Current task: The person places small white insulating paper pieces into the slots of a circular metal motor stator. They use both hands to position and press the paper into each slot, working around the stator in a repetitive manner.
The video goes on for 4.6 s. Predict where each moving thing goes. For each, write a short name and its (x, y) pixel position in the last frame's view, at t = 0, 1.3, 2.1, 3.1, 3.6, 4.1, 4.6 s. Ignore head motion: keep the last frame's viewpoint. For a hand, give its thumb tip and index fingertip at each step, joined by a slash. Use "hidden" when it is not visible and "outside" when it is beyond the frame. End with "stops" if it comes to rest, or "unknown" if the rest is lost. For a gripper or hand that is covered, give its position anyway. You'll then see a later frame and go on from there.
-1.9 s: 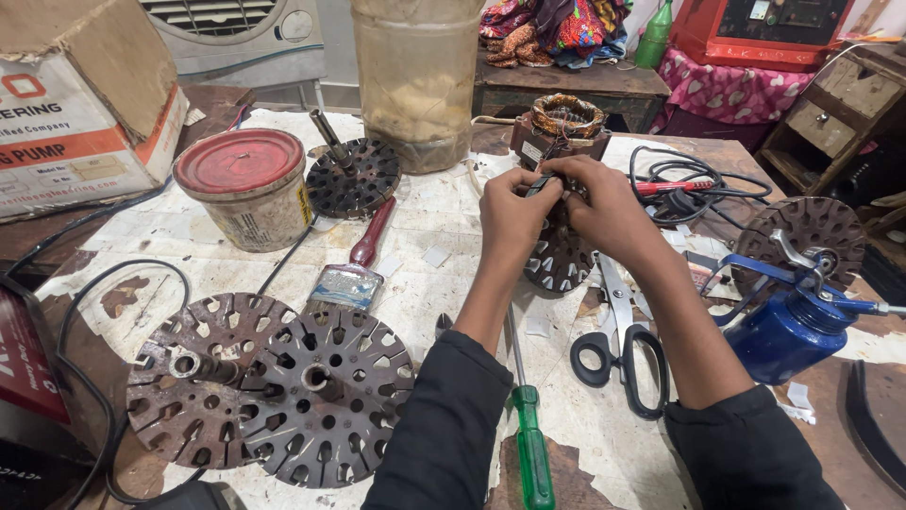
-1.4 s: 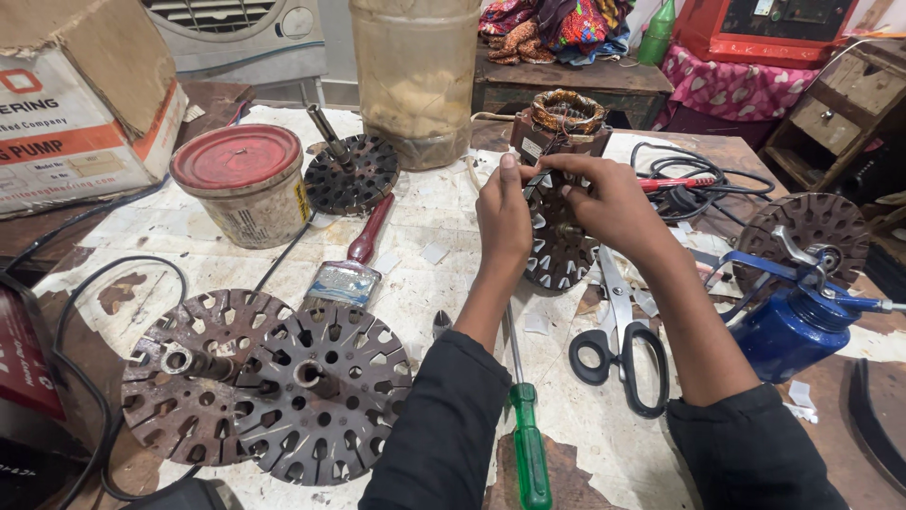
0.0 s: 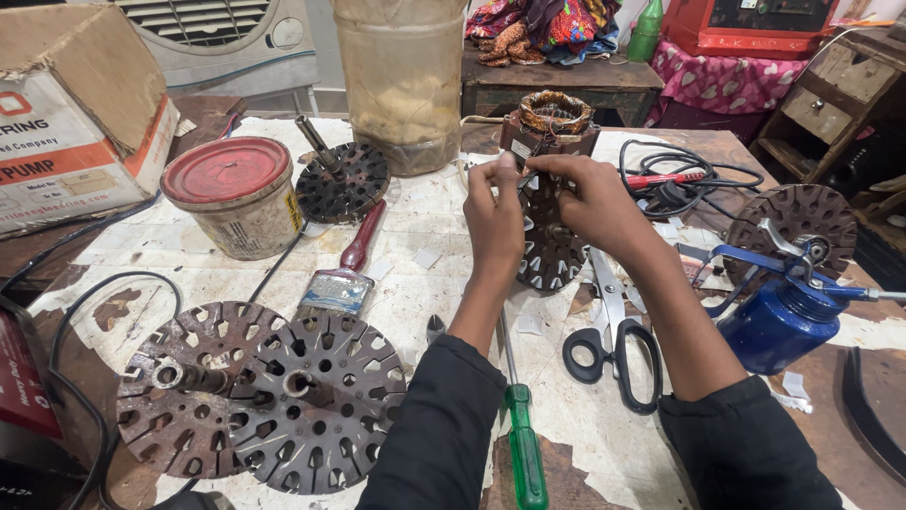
small white insulating paper piece: hidden (529, 181) hidden (599, 184) (567, 180) (595, 162) hidden
left hand: (505, 158)/(511, 173) (503, 161)/(522, 186) (524, 165)/(523, 189) (531, 165)/(531, 175) (516, 163)/(534, 169) (501, 166)/(523, 182) (487, 201)/(479, 192)
right hand: (569, 198)/(532, 160) (544, 181)/(535, 164) (584, 179)/(568, 161) (603, 185)/(614, 185) (580, 177)/(571, 171) (615, 165)/(611, 154) (613, 234)/(621, 229)

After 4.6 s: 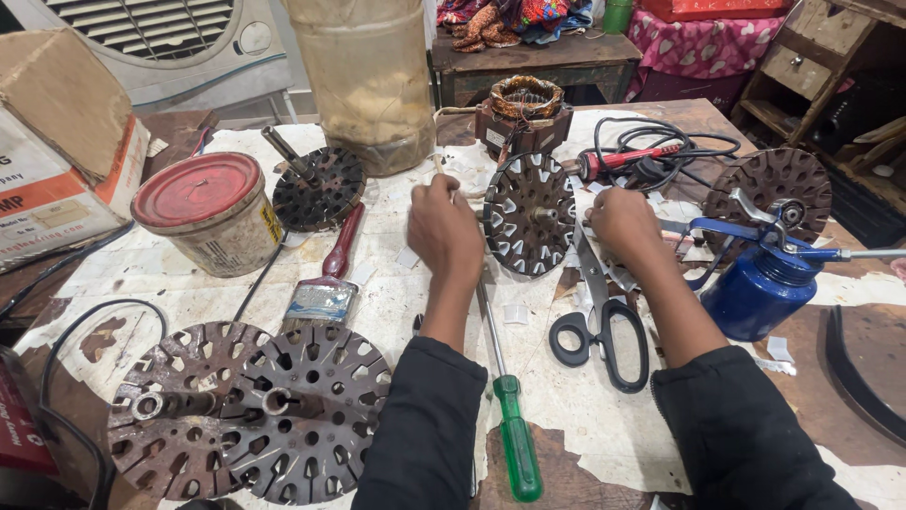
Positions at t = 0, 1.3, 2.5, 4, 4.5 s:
left hand: (460, 196)/(452, 188) (475, 216)/(484, 198) (479, 188)/(472, 204) (497, 165)/(502, 157) (507, 171)/(513, 163)
right hand: (592, 215)/(600, 210) (593, 195)/(590, 184) (633, 251)/(618, 249) (529, 177)/(511, 148) (520, 184)/(518, 163)

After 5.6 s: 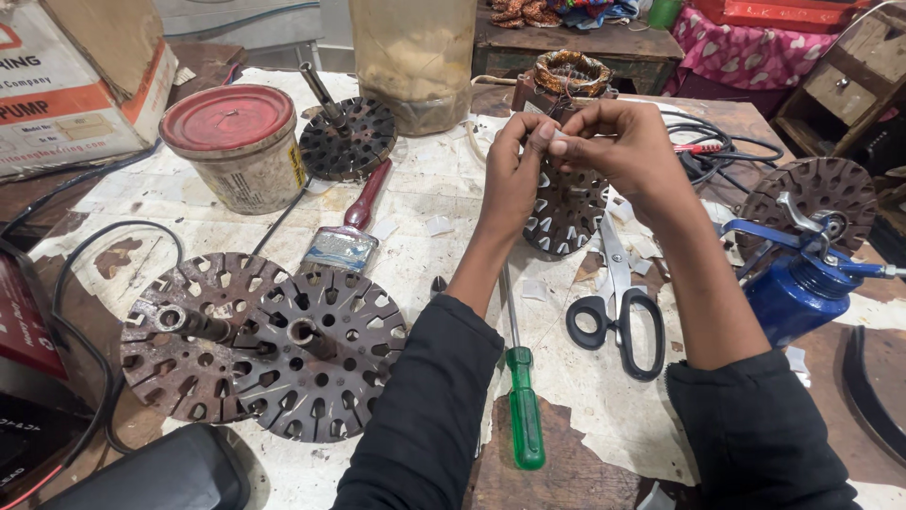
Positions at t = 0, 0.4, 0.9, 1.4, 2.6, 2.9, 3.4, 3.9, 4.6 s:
left hand: (549, 124)/(555, 133) (548, 123)/(556, 133) (549, 125)/(558, 130) (547, 125)/(554, 126) (540, 124)/(544, 132) (548, 127)/(550, 126) (536, 131)/(540, 140) (533, 142)/(545, 136) (537, 142)/(549, 132)
right hand: (556, 144)/(561, 141) (566, 147)/(565, 136) (559, 133)/(563, 135) (558, 139)/(565, 131) (556, 140)/(557, 132) (565, 133)/(564, 126) (570, 156)/(569, 146) (562, 153)/(560, 141) (564, 151)/(562, 137)

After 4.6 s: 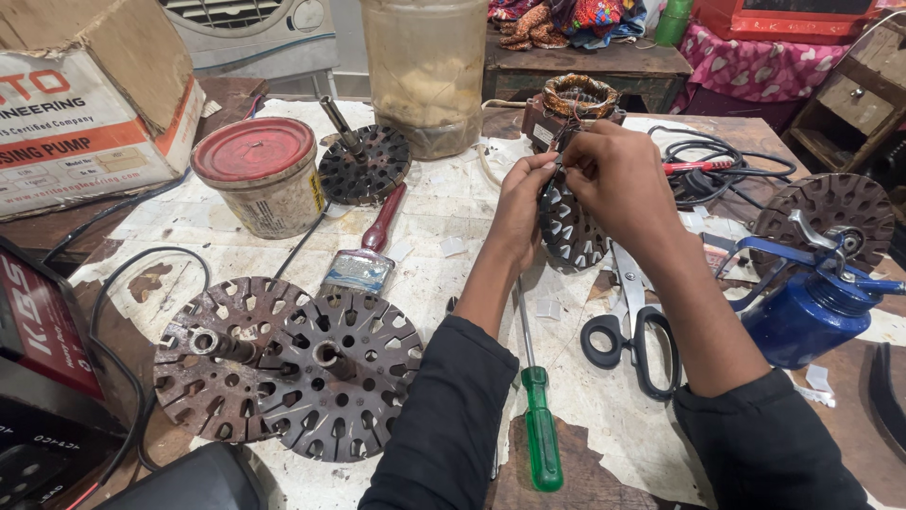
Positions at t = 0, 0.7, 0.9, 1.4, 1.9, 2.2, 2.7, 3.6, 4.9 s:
small white insulating paper piece: (561, 164) (560, 164) (561, 162) (564, 161) (563, 161) (562, 161) (564, 162) (564, 166) (598, 149)
right hand: (574, 175)/(571, 162) (574, 175)/(567, 159) (573, 174)/(568, 157) (580, 171)/(571, 155) (578, 170)/(571, 154) (578, 169)/(571, 154) (575, 166)/(572, 152) (581, 172)/(569, 154) (599, 158)/(599, 136)

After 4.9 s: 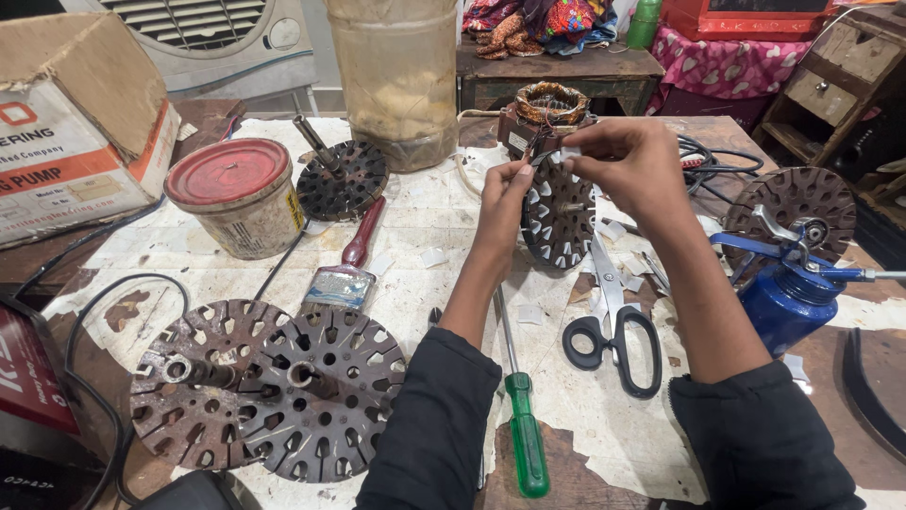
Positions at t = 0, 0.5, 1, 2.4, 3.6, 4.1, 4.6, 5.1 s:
round metal stator with white paper-lined slots: (556, 211) (555, 214) (549, 221) (551, 222) (555, 220) (559, 215) (527, 209) (527, 210)
small white insulating paper piece: (565, 156) (553, 178) (539, 188) (536, 191) hidden hidden hidden hidden
left hand: (525, 168)/(528, 168) (524, 171)/(537, 171) (509, 159)/(529, 170) (511, 166)/(530, 164) (551, 187)/(526, 190) (537, 164)/(526, 192) (484, 157)/(492, 184) (482, 157)/(491, 186)
right hand: (567, 164)/(566, 143) (560, 180)/(558, 166) (546, 193)/(549, 176) (543, 189)/(545, 172) (563, 185)/(545, 150) (585, 177)/(583, 162) (563, 180)/(554, 172) (613, 222)/(611, 205)

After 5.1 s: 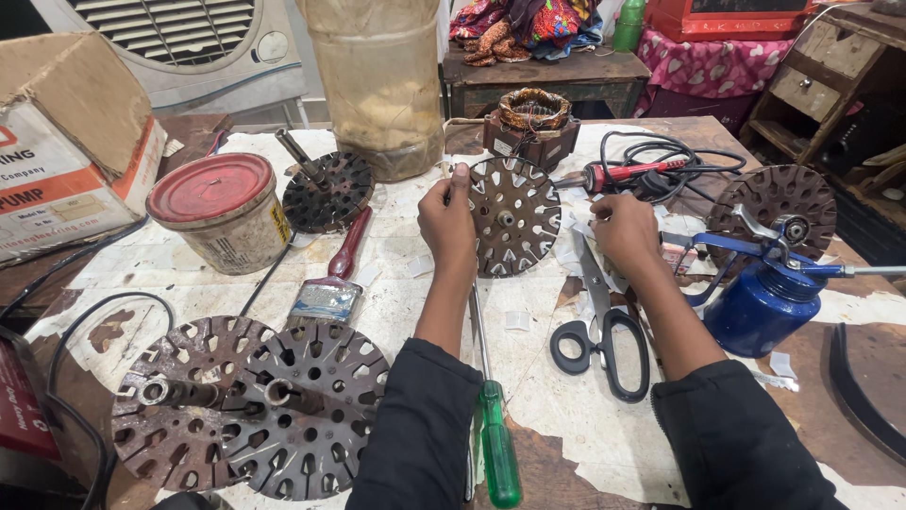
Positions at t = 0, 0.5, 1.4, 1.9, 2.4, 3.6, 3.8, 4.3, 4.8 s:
small white insulating paper piece: hidden hidden (571, 167) (511, 172) (512, 172) (506, 181) (516, 177) (516, 167) (525, 170)
left hand: (463, 166)/(473, 194) (469, 166)/(474, 173) (476, 170)/(475, 158) (500, 189)/(499, 179) (507, 178)/(505, 175) (489, 175)/(486, 158) (486, 171)/(489, 163) (502, 171)/(514, 160) (512, 176)/(520, 160)
right hand: (598, 226)/(596, 208) (595, 216)/(581, 204) (583, 160)/(580, 158) (523, 179)/(519, 164) (522, 186)/(525, 171) (517, 179)/(515, 174) (521, 175)/(520, 172) (524, 171)/(527, 159) (528, 173)/(532, 161)

